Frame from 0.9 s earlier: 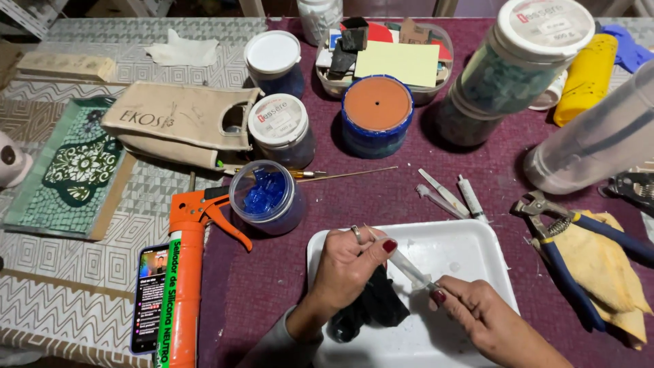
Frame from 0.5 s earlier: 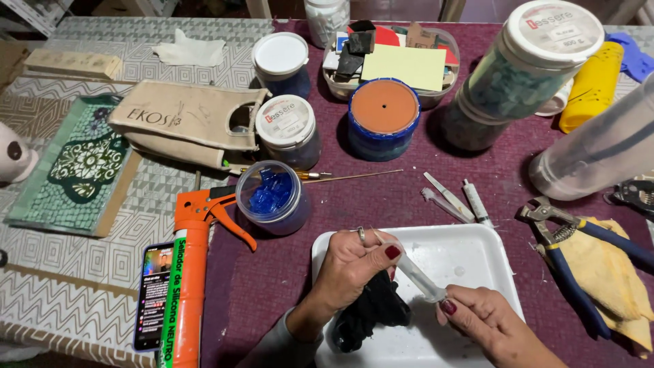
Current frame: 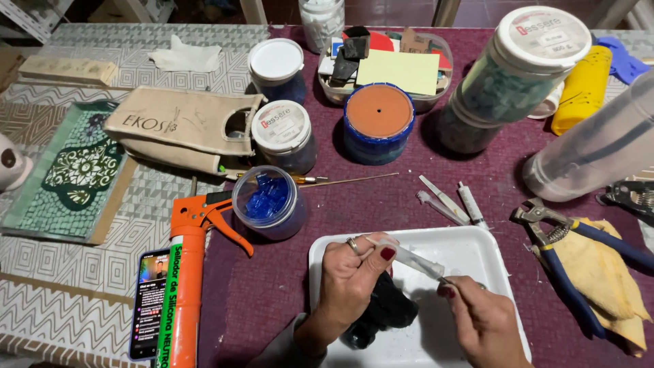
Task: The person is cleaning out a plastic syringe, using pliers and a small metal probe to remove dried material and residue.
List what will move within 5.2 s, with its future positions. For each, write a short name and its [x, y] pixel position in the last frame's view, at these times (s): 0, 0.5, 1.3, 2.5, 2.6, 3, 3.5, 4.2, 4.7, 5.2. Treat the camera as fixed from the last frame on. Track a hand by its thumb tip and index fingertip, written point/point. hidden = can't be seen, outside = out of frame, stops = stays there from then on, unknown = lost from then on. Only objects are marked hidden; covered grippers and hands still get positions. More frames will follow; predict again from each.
clear plastic syringe barrel: [414, 261] [414, 260] [420, 273] [411, 268] [411, 268] [404, 264] [399, 261] [396, 257] [392, 255] [407, 253]
metal tweezers: [442, 280] [452, 280] [449, 293] [445, 288] [444, 287] [442, 287] [439, 285] [441, 284] [439, 285] [450, 275]
black cloth: [384, 309] [378, 310] [381, 313] [376, 307] [375, 307] [373, 304] [370, 302] [367, 298] [365, 297] [371, 303]
left hand: [391, 250]/[401, 247] [383, 244]/[395, 244] [393, 252]/[406, 255] [390, 247]/[391, 255] [389, 246]/[390, 255] [384, 241]/[386, 252] [380, 237]/[382, 247] [372, 231]/[375, 245] [369, 228]/[372, 243] [379, 237]/[386, 238]
right hand: [453, 298]/[439, 291] [460, 286]/[455, 264] [458, 302]/[452, 308] [456, 300]/[449, 304] [457, 300]/[450, 305] [455, 298]/[455, 305] [457, 297]/[455, 300] [460, 299]/[453, 303] [457, 299]/[451, 306] [457, 289]/[453, 267]

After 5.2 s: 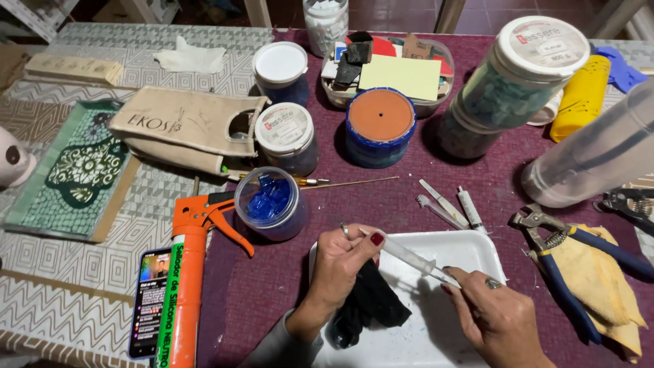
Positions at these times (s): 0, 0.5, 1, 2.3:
clear plastic syringe barrel: [406, 256] [420, 274] [411, 273] [317, 232]
metal tweezers: [448, 278] [447, 293] [442, 296] [430, 267]
black cloth: [370, 305] [382, 317] [373, 311] [332, 285]
left hand: [379, 240]/[386, 241] [398, 259]/[406, 259] [389, 251]/[391, 260] [293, 207]/[316, 207]
right hand: [455, 292]/[451, 271] [449, 296]/[446, 287] [454, 307]/[446, 310] [454, 279]/[448, 261]

